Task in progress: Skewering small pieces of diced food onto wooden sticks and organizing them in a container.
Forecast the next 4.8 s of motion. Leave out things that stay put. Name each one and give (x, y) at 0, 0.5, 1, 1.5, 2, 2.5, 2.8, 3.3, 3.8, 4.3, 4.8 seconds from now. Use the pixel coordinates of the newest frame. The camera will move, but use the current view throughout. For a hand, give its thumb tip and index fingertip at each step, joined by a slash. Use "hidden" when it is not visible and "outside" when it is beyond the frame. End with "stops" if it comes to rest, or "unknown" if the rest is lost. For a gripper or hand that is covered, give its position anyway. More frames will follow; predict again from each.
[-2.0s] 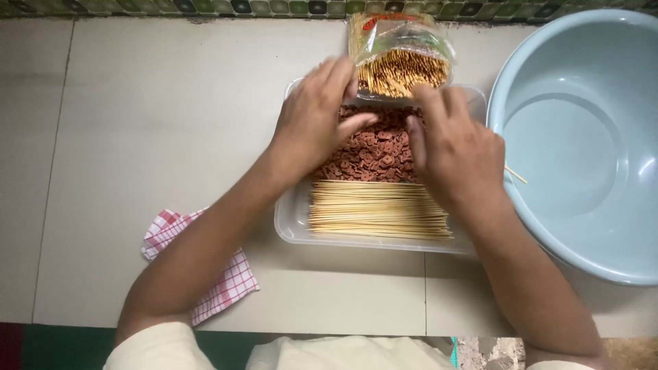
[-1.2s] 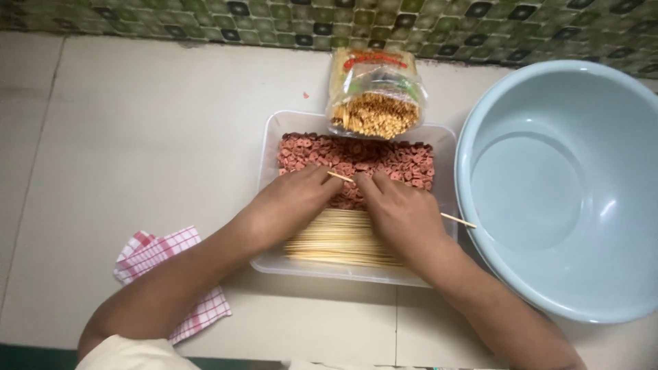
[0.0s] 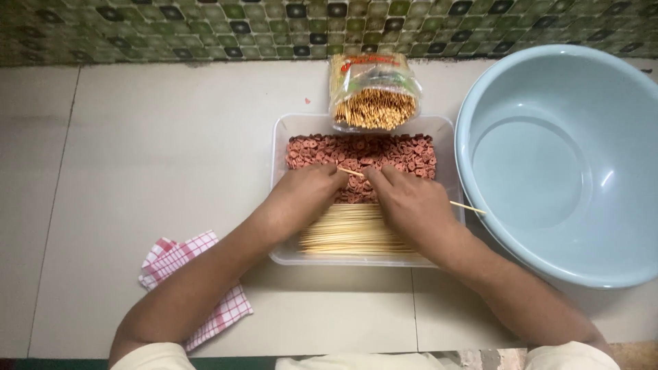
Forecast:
wooden skewer: (412, 190) (421, 190) (418, 187) (413, 188) (417, 189) (414, 182) (384, 169) (369, 158) (367, 154) stops
left hand: (333, 198)/(340, 186) (338, 167)/(348, 148) (338, 154)/(343, 127) (343, 158)/(347, 132) (346, 168)/(351, 142) (345, 175)/(354, 158) (315, 167)/(335, 149) (304, 168)/(326, 153) (323, 166)/(339, 155) (351, 170)/(348, 171) (342, 208)/(342, 195)
right hand: (388, 194)/(371, 178) (397, 185)/(378, 167) (394, 184)/(376, 161) (391, 185)/(372, 167) (390, 187)/(369, 171) (388, 182)/(370, 164) (402, 180)/(393, 177) (395, 181)/(381, 165) (387, 188)/(380, 175) (377, 204)/(379, 198) (378, 206)/(377, 198)

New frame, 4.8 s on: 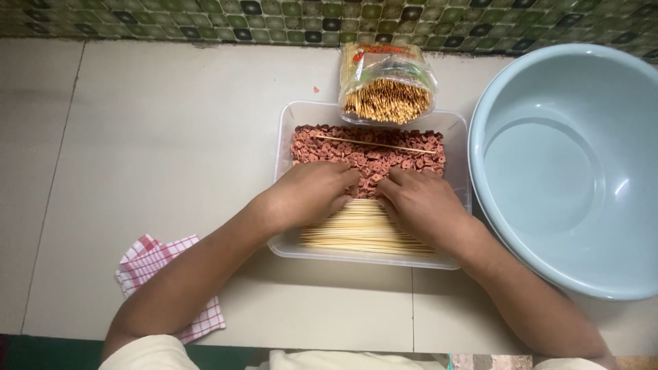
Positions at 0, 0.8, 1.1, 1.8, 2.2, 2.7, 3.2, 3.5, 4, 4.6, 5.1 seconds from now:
wooden skewer: hidden hidden hidden (397, 172) (410, 182) (413, 183) (413, 179) (417, 172) stops
left hand: (347, 201)/(348, 188) (345, 206)/(342, 200) (342, 206)/(338, 200) (340, 171)/(340, 163) (349, 174)/(350, 164) (325, 181)/(335, 172) (327, 176)/(333, 173) (346, 153)/(346, 148) (353, 140)/(350, 136) (354, 149)/(367, 135) (357, 156)/(372, 142)
right hand: (384, 201)/(383, 193) (382, 210)/(380, 200) (386, 205)/(383, 199) (392, 181)/(394, 179) (390, 184)/(375, 174) (394, 188)/(383, 177) (396, 183)/(387, 172) (404, 170)/(392, 158) (401, 166)/(389, 157) stops

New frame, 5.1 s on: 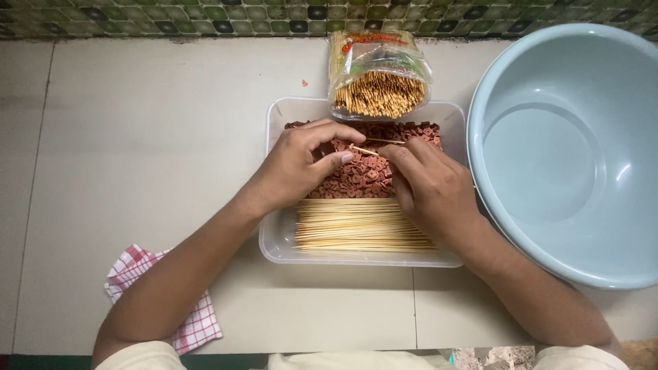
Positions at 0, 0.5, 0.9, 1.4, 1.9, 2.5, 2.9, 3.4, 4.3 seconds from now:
wooden skewer: (413, 166) (411, 165) (404, 164) (384, 148) (383, 145) (388, 147) (381, 146) stops
left hand: (350, 153)/(365, 137) (351, 159)/(357, 144) (350, 167)/(352, 154) (331, 153)/(327, 147) (320, 155)/(323, 140) (378, 167)/(378, 143) (350, 204)/(350, 192) (345, 211)/(341, 204) (346, 212)/(343, 206)
right hand: (395, 163)/(383, 155) (392, 161)/(376, 154) (390, 165)/(374, 156) (400, 164)/(392, 157) (389, 172)/(383, 152) (392, 179)/(388, 157) (397, 183)/(392, 157) (378, 210)/(378, 203) (381, 209)/(377, 201)

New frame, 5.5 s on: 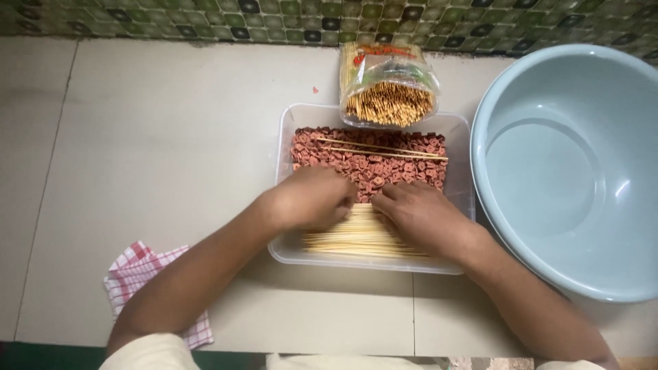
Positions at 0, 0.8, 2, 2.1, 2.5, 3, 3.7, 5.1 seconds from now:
wooden skewer: hidden hidden (435, 182) (435, 181) (435, 181) (438, 181) (436, 176) (457, 186)
left hand: (345, 214)/(342, 213) (348, 207)/(348, 203) (328, 175)/(342, 169) (328, 175)/(341, 170) (343, 176)/(353, 167) (351, 171)/(360, 158) (349, 173)/(354, 159) (357, 172)/(358, 159)
right hand: (382, 219)/(379, 209) (382, 214)/(376, 202) (397, 189)/(395, 176) (399, 186)/(395, 173) (402, 181)/(395, 172) (399, 182)/(395, 176) (395, 180)/(394, 173) (404, 186)/(411, 184)

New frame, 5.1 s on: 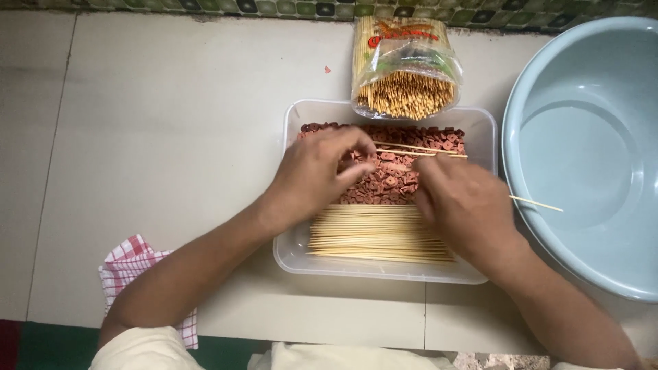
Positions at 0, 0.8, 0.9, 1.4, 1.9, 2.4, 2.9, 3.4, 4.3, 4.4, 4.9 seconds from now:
wooden skewer: (476, 187) (462, 175) (461, 174) (452, 170) (399, 145) (395, 143) stops
wooden skewer: hidden hidden hidden hidden hidden hidden hidden hidden hidden (390, 206) (416, 181)
left hand: (369, 169)/(371, 155) (380, 169)/(383, 150) (380, 171)/(383, 152) (367, 169)/(365, 157) (319, 136)/(321, 131) (312, 140)/(319, 136) (353, 169)/(360, 161) (363, 207)/(365, 200) (358, 214)/(359, 205) (358, 214)/(362, 203) (369, 194)/(366, 176)
right hand: (419, 182)/(427, 181) (414, 176)/(414, 167) (413, 177)/(411, 165) (416, 171)/(410, 164) (432, 166)/(424, 159) (421, 169)/(412, 152) (417, 181)/(407, 163) (400, 212)/(395, 204) (403, 209)/(394, 198) (404, 208)/(395, 197) (401, 191)/(401, 184)

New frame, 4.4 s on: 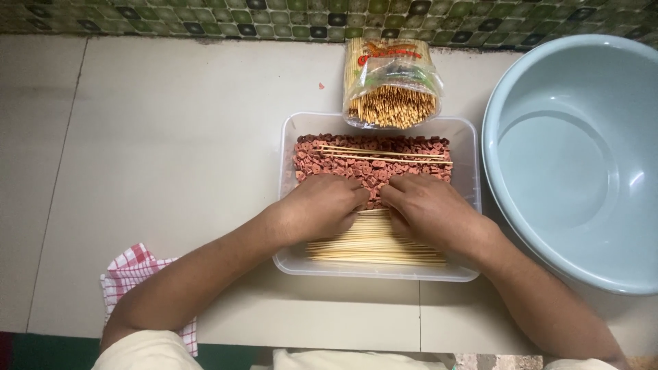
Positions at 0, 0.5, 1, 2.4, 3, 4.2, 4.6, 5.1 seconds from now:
wooden skewer: (382, 210) (405, 185) (419, 181) (435, 173) (429, 176) (428, 176) (420, 174) (390, 156)
left hand: (352, 217)/(355, 207) (362, 198)/(359, 181) (364, 179)/(365, 163) (341, 185)/(355, 180) (355, 148)/(364, 137) (363, 154)/(368, 139) (352, 160)/(348, 153) (320, 151)/(322, 148)
right hand: (395, 211)/(387, 201) (391, 195)/(391, 188) (389, 192)/(387, 178) (405, 176)/(396, 166) (410, 171)/(395, 158) (407, 169)/(393, 158) (402, 171)/(390, 163) (412, 178)/(408, 168)

